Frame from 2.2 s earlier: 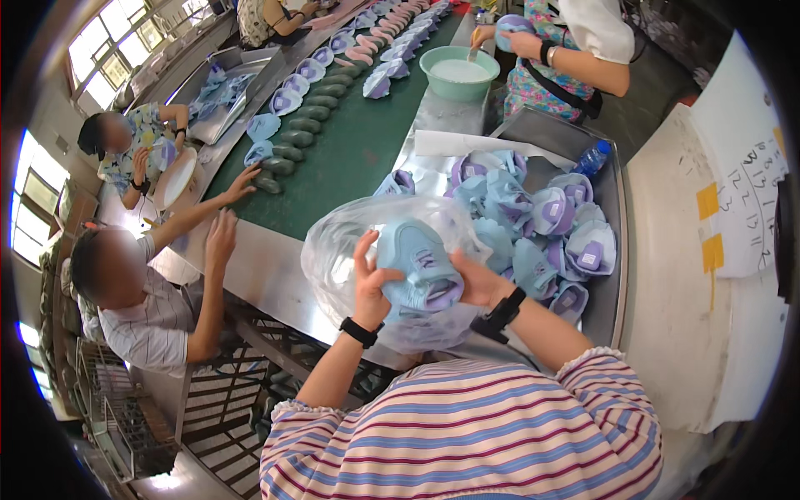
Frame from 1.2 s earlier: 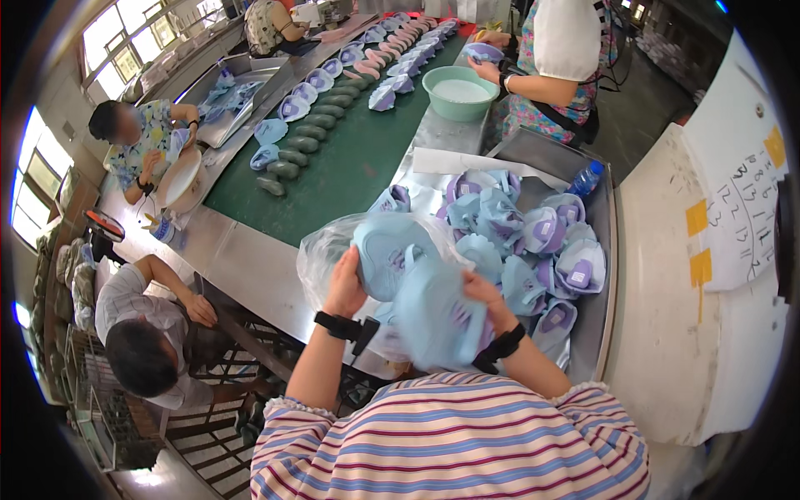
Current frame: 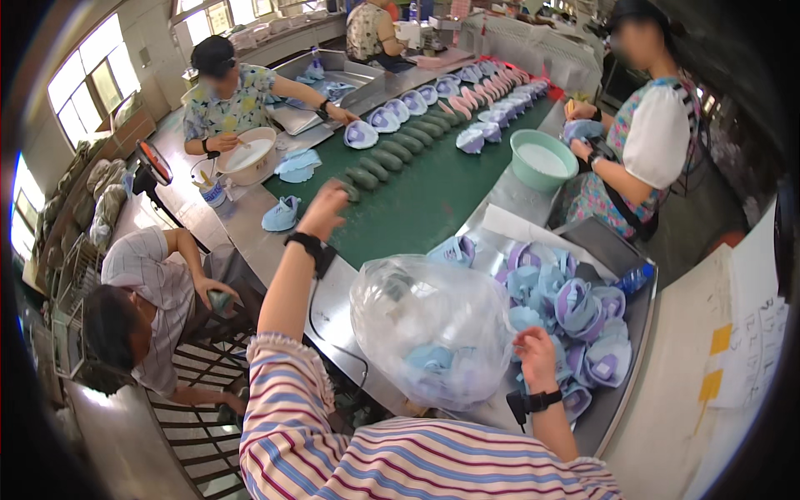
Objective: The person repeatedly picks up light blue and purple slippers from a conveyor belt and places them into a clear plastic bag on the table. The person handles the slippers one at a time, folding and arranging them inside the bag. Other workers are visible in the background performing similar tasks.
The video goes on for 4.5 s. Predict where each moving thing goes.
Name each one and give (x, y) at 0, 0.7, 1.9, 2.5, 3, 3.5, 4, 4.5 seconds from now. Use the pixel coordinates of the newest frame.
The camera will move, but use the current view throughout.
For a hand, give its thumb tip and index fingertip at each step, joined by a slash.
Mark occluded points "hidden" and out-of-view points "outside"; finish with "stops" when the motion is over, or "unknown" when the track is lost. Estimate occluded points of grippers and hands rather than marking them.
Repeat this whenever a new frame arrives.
clear plastic bag: (431, 327) (442, 337) (459, 353) (495, 409) (495, 409) (495, 409) (495, 409) (452, 360)
light blue shoe upper: (429, 362) (441, 365) (426, 343) (444, 333) (424, 298) (462, 283) (509, 304) (606, 342)
stack of blue and purple shoe uppers: hidden (475, 374) hidden (528, 308) (550, 307) (482, 329) (522, 343) (605, 356)
left hand: (352, 201)/(353, 190) (426, 396)/(431, 373) (420, 340)/(418, 325) (426, 341)/(426, 317) (398, 306)/(400, 290) (446, 295)/(450, 283) (497, 303)/(504, 295) (465, 418)/(473, 401)
right hand: (527, 339)/(527, 330) (498, 408)/(497, 383) (464, 381)/(465, 378) (541, 331)/(542, 319) (565, 331)/(560, 317) (510, 347)/(507, 330) (551, 345)/(543, 329) (631, 358)/(625, 351)

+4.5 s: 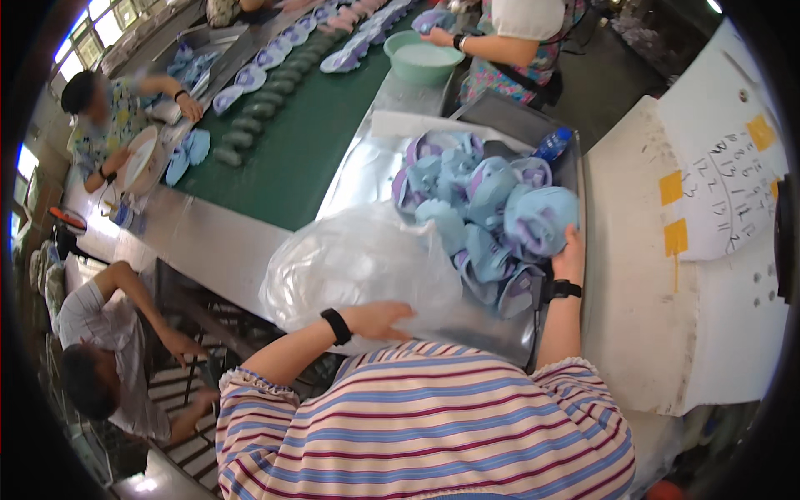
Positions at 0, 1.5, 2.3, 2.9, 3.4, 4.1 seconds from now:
clear plastic bag: (360, 272) (389, 292) (381, 313) (401, 299) (413, 303) (495, 355)
left hand: (409, 331)/(413, 311) (358, 301)/(363, 264) (319, 268)/(324, 264) (367, 281)/(368, 234) (438, 268)/(435, 215) (443, 380)/(481, 310)
right hand: (572, 224)/(563, 218) (428, 265)/(419, 259) (400, 338)/(399, 326) (416, 266)/(414, 261) (419, 221)/(426, 223) (492, 330)/(478, 309)

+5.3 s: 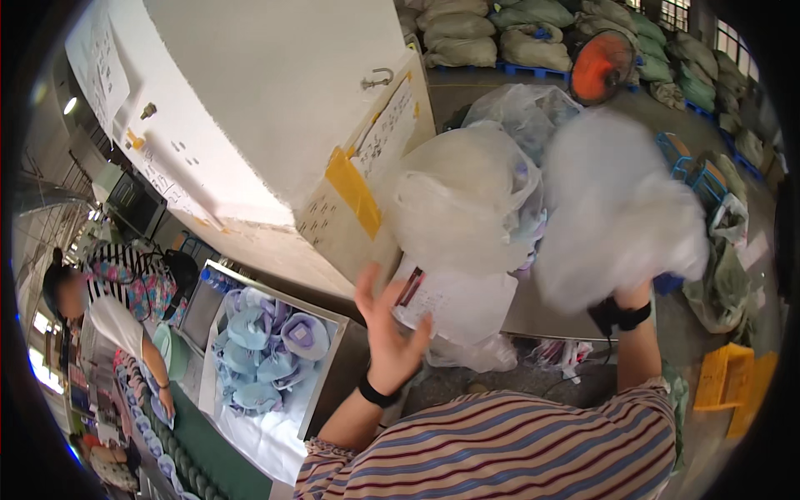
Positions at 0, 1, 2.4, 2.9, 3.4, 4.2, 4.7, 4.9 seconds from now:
clear plastic bag: (619, 212) (425, 241) (458, 213) (458, 213) hidden hidden hidden hidden
plastic bag full of shoe uppers: hidden (570, 189) (592, 194) (537, 229) (139, 400) (266, 468) (247, 467) (258, 467)
left hand: (431, 314)/(409, 277) (405, 307)/(408, 299) (415, 409)/(416, 401) (411, 374)/(408, 349) (212, 436)/(182, 395) outside (265, 467)/(255, 468) (276, 462)/(274, 469)
right hand: (630, 248)/(620, 225) (422, 254)/(403, 249) (625, 148)/(632, 149) unknown

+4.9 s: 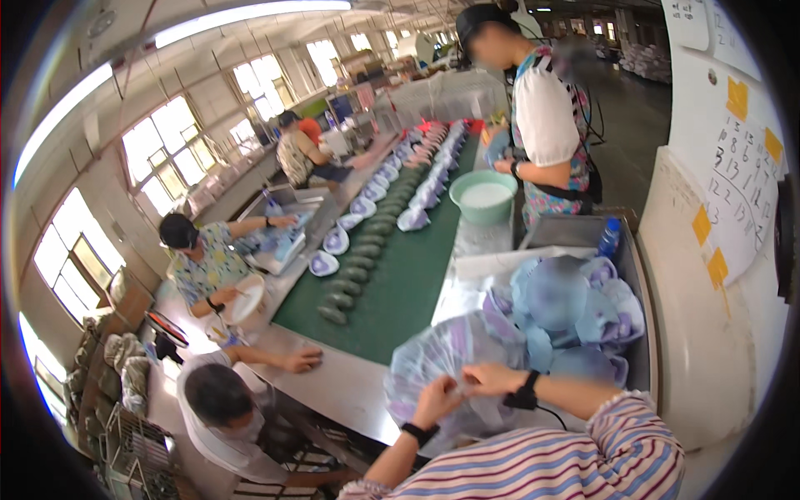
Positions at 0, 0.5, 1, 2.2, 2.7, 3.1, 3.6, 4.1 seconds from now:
plastic bag full of shoe uppers: (452, 375) (455, 371) (450, 371) (467, 362) (461, 376) (460, 376) (472, 369) (462, 365)
left hand: (467, 394)/(453, 388) (457, 404)/(454, 380) (463, 398)/(446, 373) (409, 383)/(415, 382) (452, 415)/(442, 393) (452, 401)/(429, 373) (383, 390)/(377, 384) (457, 369)/(453, 366)
right hand: (465, 396)/(468, 381) (471, 389)/(476, 385) (470, 414)/(467, 402) (450, 390)/(451, 371) (493, 394)/(490, 388) (485, 373)/(480, 360) (563, 300)/(566, 298) (463, 362)/(455, 354)

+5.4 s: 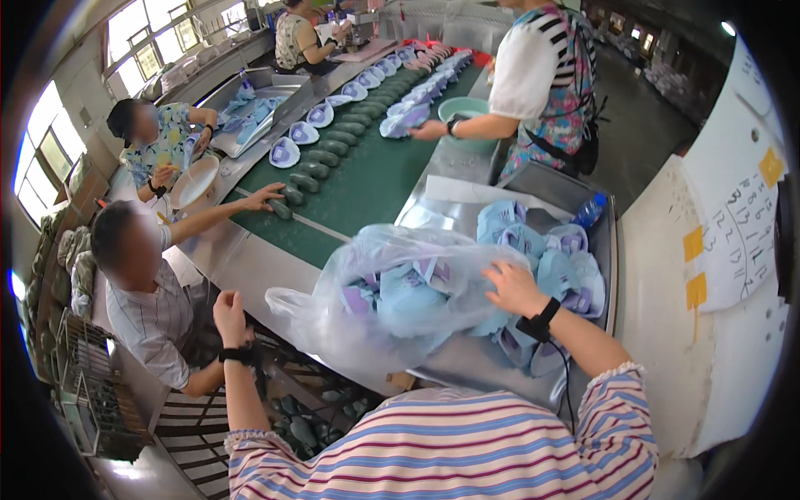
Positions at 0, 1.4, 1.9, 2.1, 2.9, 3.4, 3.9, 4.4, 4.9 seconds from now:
plastic bag full of shoe uppers: (406, 300) (397, 285) (400, 298) (403, 297) (421, 287) (414, 283) (416, 281) (416, 288) (424, 292)
left hand: (238, 296)/(237, 294) (334, 255)/(339, 233) (345, 257)/(351, 258) (347, 258)/(354, 259) (370, 260)/(369, 233) (460, 256)/(466, 210) (432, 237)/(443, 197) (427, 235)/(440, 202) (379, 185)/(385, 179)
right hand: (489, 296)/(486, 276) (422, 248)/(426, 237) (443, 246)/(443, 248) (442, 249)/(442, 250) (450, 234)/(443, 223) (447, 221)/(449, 220) (445, 224)/(445, 224) (430, 239)/(437, 231) (436, 224)/(445, 226)

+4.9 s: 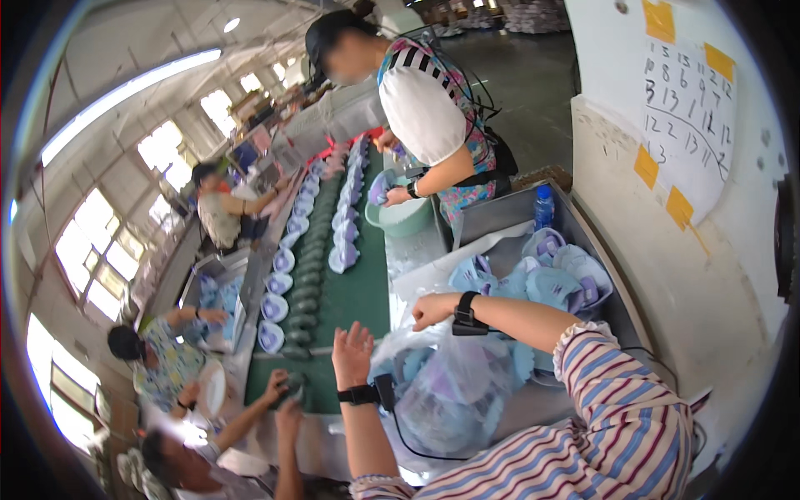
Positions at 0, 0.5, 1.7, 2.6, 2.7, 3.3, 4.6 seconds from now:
plastic bag full of shoe uppers: (444, 390) (432, 398) (425, 404) (431, 395) (430, 394) (423, 391) (446, 388)
left hand: (347, 332)/(351, 322) (450, 422)/(426, 400) (444, 353)/(415, 326) (422, 361)/(398, 338) (407, 358)/(380, 340) (466, 344)/(443, 315) (429, 372)/(411, 369)
right hand: (415, 331)/(426, 325) (470, 369)/(446, 345) (423, 324)/(428, 321) (444, 372)/(445, 362) (444, 380)/(445, 369) (437, 328)/(440, 323) (426, 339)/(428, 333)

